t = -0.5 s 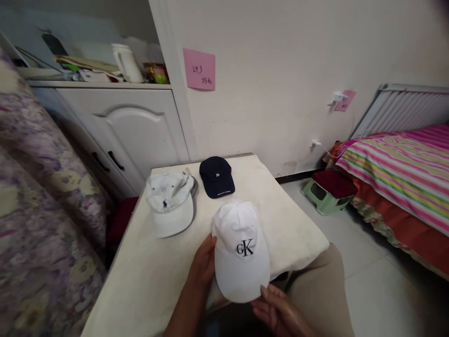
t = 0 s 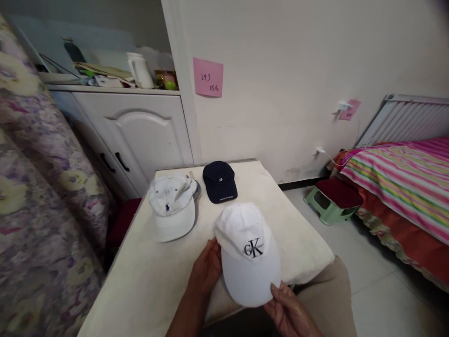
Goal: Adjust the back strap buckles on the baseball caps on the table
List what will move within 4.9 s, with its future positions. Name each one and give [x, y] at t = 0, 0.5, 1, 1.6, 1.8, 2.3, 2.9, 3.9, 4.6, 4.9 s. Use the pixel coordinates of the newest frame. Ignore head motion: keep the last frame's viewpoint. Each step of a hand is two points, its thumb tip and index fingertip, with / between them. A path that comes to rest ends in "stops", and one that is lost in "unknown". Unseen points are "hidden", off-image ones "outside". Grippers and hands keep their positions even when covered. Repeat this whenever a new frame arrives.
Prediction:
white baseball cap with CK logo: [248, 251] [259, 174] [249, 173] [252, 175] stops
left hand: [217, 241]/[222, 235] [218, 243]/[220, 238] [219, 242]/[220, 238] [220, 241]/[221, 237] [220, 241]/[222, 237] [220, 241]/[222, 237] [219, 242]/[222, 237] [170, 261]/[169, 249] stops
right hand: [272, 286]/[265, 275] [267, 193]/[269, 188] [261, 181]/[258, 182] [261, 187]/[262, 185] [262, 187]/[262, 186] [263, 187]/[263, 187] [262, 190]/[261, 191] [255, 203]/[255, 203] stops

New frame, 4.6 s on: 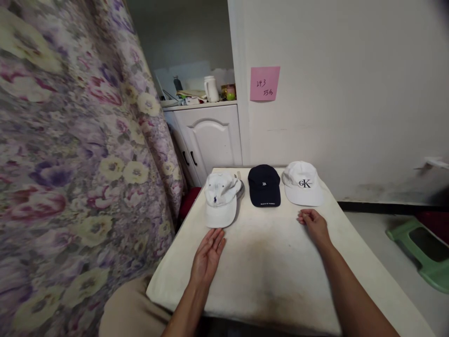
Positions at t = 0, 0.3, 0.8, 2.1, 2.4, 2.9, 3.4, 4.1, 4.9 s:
pale blue baseball cap with polo logo: [222, 198] [222, 198] [220, 195] [273, 221] [277, 223] [285, 248] [278, 250] [273, 238] [280, 265]
left hand: [213, 240]/[213, 228] [214, 241]/[214, 228] [210, 226]/[210, 218] [268, 249]/[264, 226] [273, 256]/[269, 232] [254, 239]/[261, 235] [248, 231]/[255, 225] [248, 212]/[257, 205] [246, 240]/[247, 239]
right hand: [301, 213]/[301, 212] [301, 214]/[301, 213] [301, 213]/[301, 212] [300, 211]/[289, 204] [300, 215]/[291, 204] [301, 232]/[295, 230] [301, 211]/[287, 212] [306, 207]/[284, 209] [323, 257]/[312, 253]

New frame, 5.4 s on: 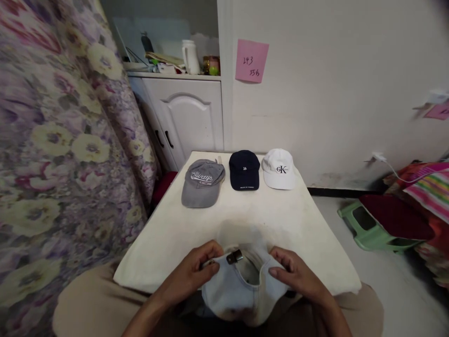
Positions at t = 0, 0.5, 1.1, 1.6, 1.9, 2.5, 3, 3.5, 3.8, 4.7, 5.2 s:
pale blue baseball cap with polo logo: [244, 283] [242, 284] [233, 291] [234, 289] [237, 285] [235, 291] [234, 288] [236, 287] [237, 288] [240, 287] [241, 287]
left hand: [223, 263]/[222, 266] [230, 262]/[227, 269] [237, 272]/[231, 277] [241, 270]/[236, 276] [229, 262]/[227, 269] [227, 267]/[230, 271] [225, 268]/[228, 271] [224, 268]/[226, 270] [226, 268]/[227, 272] [229, 267]/[230, 273] [231, 267]/[232, 274]
right hand: [269, 271]/[273, 273] [268, 270]/[268, 272] [246, 266]/[248, 267] [245, 258]/[241, 263] [264, 247]/[257, 241] [252, 256]/[249, 264] [244, 258]/[241, 265] [236, 261]/[239, 267] [235, 260]/[238, 268] [237, 262]/[240, 270] [237, 265]/[239, 270]

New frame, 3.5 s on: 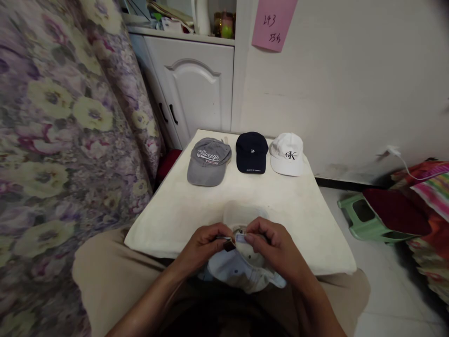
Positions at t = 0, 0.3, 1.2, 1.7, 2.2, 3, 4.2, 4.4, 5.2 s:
left hand: [231, 241]/[232, 243] [232, 241]/[233, 245] [235, 241]/[236, 246] [237, 241]/[238, 247] [241, 244]/[240, 250] stops
right hand: [244, 236]/[246, 242] [243, 235]/[245, 242] [244, 237]/[247, 244] [244, 240]/[245, 245] [245, 245]/[247, 247] stops

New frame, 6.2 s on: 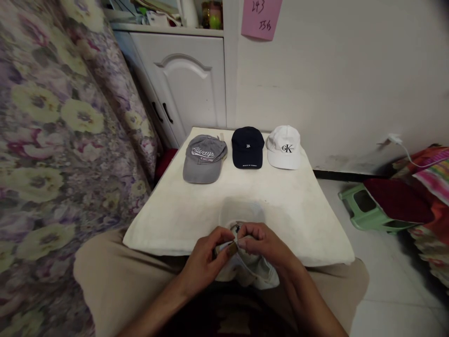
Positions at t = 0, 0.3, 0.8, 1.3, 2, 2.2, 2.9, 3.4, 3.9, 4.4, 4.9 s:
left hand: [237, 244]/[235, 246] [232, 250]/[234, 250] [223, 251]/[236, 246] [222, 251]/[236, 245] [224, 252]/[237, 244] [225, 251]/[237, 243] [227, 250]/[237, 240] [227, 249]/[235, 242] [227, 249]/[236, 240] [232, 243]/[241, 244] [235, 241]/[241, 248]
right hand: [239, 244]/[242, 246] [236, 249]/[239, 251] [233, 248]/[233, 252] [239, 247]/[236, 251] [238, 252]/[234, 256] [239, 251]/[235, 255] [241, 248]/[233, 256] [240, 249]/[236, 258] [241, 246]/[232, 252] [240, 243]/[239, 242] [240, 241]/[240, 239]

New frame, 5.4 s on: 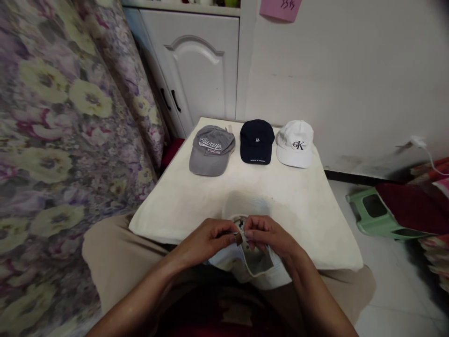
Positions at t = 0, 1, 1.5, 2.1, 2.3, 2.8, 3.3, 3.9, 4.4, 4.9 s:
left hand: [241, 238]/[242, 244] [238, 241]/[241, 248] [243, 247]/[240, 254] [247, 248]/[243, 257] [247, 248]/[243, 256] [242, 244]/[245, 251] [245, 251]/[241, 258] [245, 245]/[246, 255] [244, 244]/[248, 250] [245, 252]/[244, 257]
right hand: [244, 235]/[248, 238] [250, 237]/[252, 247] [253, 250]/[255, 256] [250, 250]/[253, 256] [250, 250]/[254, 255] [251, 247]/[254, 254] [254, 252]/[258, 257] [251, 252]/[256, 256] [249, 250]/[258, 253] [255, 254]/[256, 258]

